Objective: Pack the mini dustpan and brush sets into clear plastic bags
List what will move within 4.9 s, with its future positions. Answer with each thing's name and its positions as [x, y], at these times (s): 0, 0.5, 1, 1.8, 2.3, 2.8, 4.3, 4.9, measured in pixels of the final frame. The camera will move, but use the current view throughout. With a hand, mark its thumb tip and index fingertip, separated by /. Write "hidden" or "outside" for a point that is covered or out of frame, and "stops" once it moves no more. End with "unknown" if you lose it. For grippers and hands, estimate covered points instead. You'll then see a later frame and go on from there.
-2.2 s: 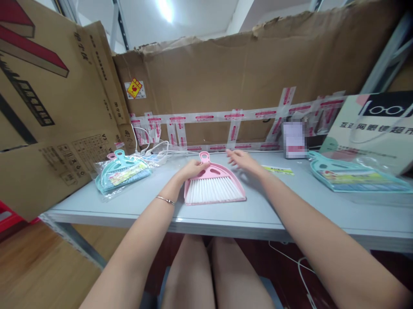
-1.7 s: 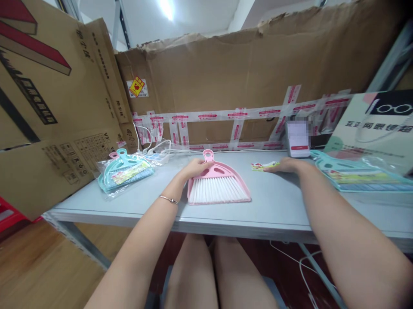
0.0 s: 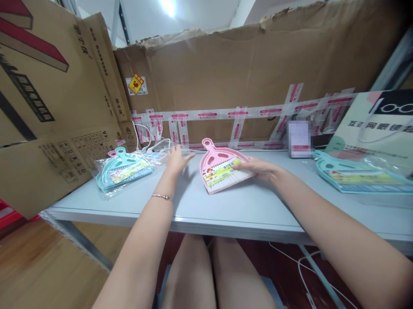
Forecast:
pink dustpan: [223, 168] [233, 163] [248, 173] [234, 177] [233, 169] [228, 169] [224, 166] [221, 174]
pink brush with white bristles: [221, 164] [231, 159] [244, 170] [233, 173] [230, 165] [226, 166] [222, 164] [218, 171]
yellow-green paper label: [223, 171] [233, 165] [246, 174] [233, 178] [232, 170] [228, 168] [222, 166] [216, 171]
clear plastic bag: [181, 155] [182, 155] [191, 155] [222, 149] [218, 154] [228, 160] [224, 163] [216, 163]
left hand: [196, 158]/[189, 150] [193, 172]/[193, 174] [199, 170]/[196, 168] [224, 168]/[226, 172] [213, 154]/[209, 156] [219, 173]/[219, 170] [233, 193]/[233, 184] [211, 185]/[213, 189]
right hand: [231, 168]/[226, 163] [244, 163]/[239, 158] [255, 168]/[246, 164] [242, 174]/[233, 166] [241, 169]/[237, 165] [244, 170]/[242, 172] [244, 177]/[245, 166] [248, 169]/[247, 165]

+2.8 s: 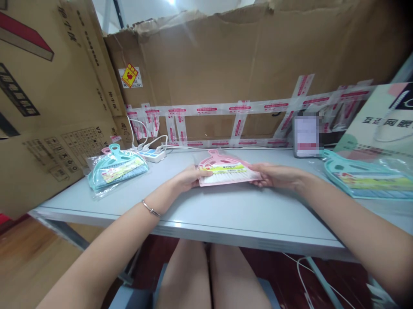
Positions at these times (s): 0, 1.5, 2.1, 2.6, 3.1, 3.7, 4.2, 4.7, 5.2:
pink dustpan: [226, 169] [222, 166] [218, 176] [210, 178] [212, 179] [213, 168] [217, 170] [234, 165] [226, 171]
pink brush with white bristles: [224, 167] [221, 164] [217, 174] [210, 177] [212, 178] [212, 166] [216, 167] [233, 162] [224, 167]
yellow-green paper label: [225, 170] [220, 167] [213, 175] [213, 179] [210, 181] [211, 169] [214, 171] [232, 165] [224, 171]
clear plastic bag: [223, 164] [223, 167] [219, 174] [210, 177] [214, 178] [214, 165] [218, 167] [235, 163] [228, 168]
left hand: [216, 174]/[216, 171] [231, 196]/[231, 186] [206, 188]/[208, 192] [200, 187]/[202, 192] [198, 188]/[189, 181] [199, 180]/[190, 167] [200, 180]/[182, 162] [191, 171]/[198, 173] [216, 162]/[212, 162]
right hand: [243, 171]/[241, 173] [243, 178]/[244, 165] [248, 170]/[247, 165] [233, 187]/[237, 193] [230, 181]/[237, 182] [223, 173]/[231, 167] [230, 164]/[233, 167] [247, 158]/[249, 162] [238, 160]/[237, 161]

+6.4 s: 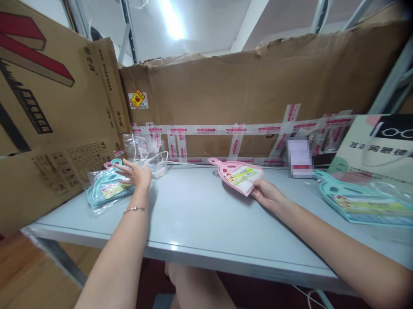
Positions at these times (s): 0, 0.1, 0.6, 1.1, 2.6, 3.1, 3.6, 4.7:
pink dustpan: [240, 176] [243, 174] [229, 176] [216, 179] [188, 180] [194, 180] [183, 181] [183, 181]
pink brush with white bristles: [237, 173] [238, 171] [224, 172] [217, 172] [229, 185] stops
yellow-green paper label: [241, 176] [244, 174] [232, 175] [287, 191] stops
clear plastic bag: [141, 154] [148, 157] [148, 177] stops
teal dustpan: [360, 200] [360, 200] [360, 200] [360, 200] [360, 200] [308, 183] [264, 168] [223, 170]
teal brush: [354, 195] [354, 195] [354, 195] [354, 195] [354, 195] [304, 178] [259, 163] [220, 167]
yellow-green paper label: [367, 205] [367, 205] [367, 205] [367, 205] [367, 205] [313, 186] [264, 168] [230, 169]
clear plastic bag: [370, 199] [370, 199] [370, 199] [370, 199] [370, 199] [319, 185] [269, 171] hidden
left hand: [152, 162]/[137, 154] [168, 160]/[147, 144] [218, 174]/[216, 171] [213, 173]/[209, 162] [188, 187]/[190, 187] [191, 181]/[194, 178] [203, 163]/[205, 167] unknown
right hand: [249, 186]/[246, 172] [250, 185]/[248, 170] [244, 174]/[236, 174] [245, 166]/[251, 158] [267, 172]/[265, 171] unknown

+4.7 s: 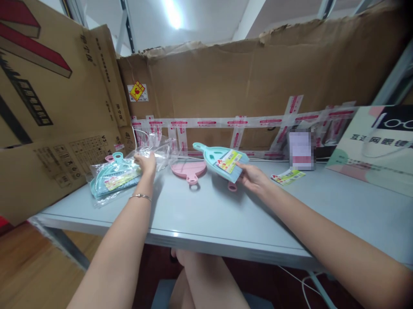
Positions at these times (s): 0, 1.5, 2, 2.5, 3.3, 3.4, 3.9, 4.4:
teal dustpan: [223, 162] [191, 157] [194, 166] [195, 166] [194, 175] [196, 185] [207, 188] [212, 197]
teal brush: [220, 159] [241, 153] [230, 171] [231, 171] [235, 174] stops
yellow-green paper label: [230, 160] [319, 186] stops
right hand: [234, 164]/[231, 160] [245, 163]/[236, 161] [240, 174]/[227, 170] [240, 168]/[230, 166] [241, 154]/[234, 152] [233, 156]/[225, 158] [218, 180]/[214, 175] [237, 168]/[239, 170]

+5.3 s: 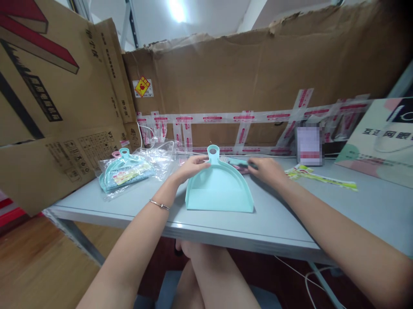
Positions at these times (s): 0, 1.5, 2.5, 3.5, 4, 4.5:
teal dustpan: [219, 186] [222, 189] [222, 194] [222, 180] stops
teal brush: [240, 163] [220, 184] [219, 188] [220, 176] stops
yellow-green paper label: [328, 179] [328, 179] [328, 179] [312, 173] [307, 169] [251, 150]
right hand: [249, 167]/[249, 167] [226, 164]/[230, 167] [219, 171]/[219, 177] [308, 161]/[336, 162] [310, 167]/[319, 170] [263, 148]/[265, 153]

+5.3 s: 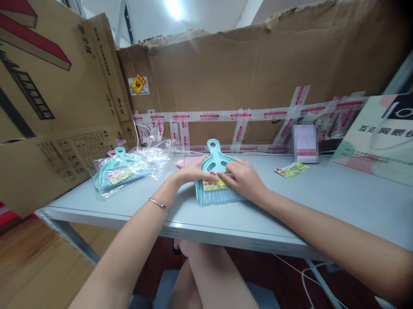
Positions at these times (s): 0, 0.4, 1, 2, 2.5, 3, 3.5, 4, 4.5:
teal dustpan: [221, 180] [220, 166] [225, 166] [227, 169] [231, 159] [225, 165] [223, 167] [214, 167] [218, 161]
teal brush: [219, 175] [216, 162] [221, 161] [223, 165] [228, 155] [222, 162] [220, 164] [212, 164] [216, 159]
yellow-green paper label: [217, 183] [221, 165] [226, 164] [229, 166] [235, 157] [228, 163] [225, 162] [215, 163] [221, 160]
clear plastic bag: [155, 154] [155, 154] [155, 154] [195, 133] [218, 137] [215, 141] [215, 148] [213, 155] [217, 158]
left hand: [220, 179]/[218, 161] [213, 168]/[208, 151] [220, 167]/[208, 153] [193, 152]/[196, 137] [210, 159]/[215, 165] [199, 143]/[203, 151] [213, 168]/[213, 164] [203, 167]/[204, 165] [206, 165]/[205, 153]
right hand: [219, 174]/[227, 179] [234, 155]/[249, 139] [232, 160]/[232, 157] [235, 161]/[235, 157] [240, 156]/[241, 153] [235, 159]/[236, 156] [233, 160]/[233, 160] [235, 169]/[236, 166] [235, 167]/[233, 168]

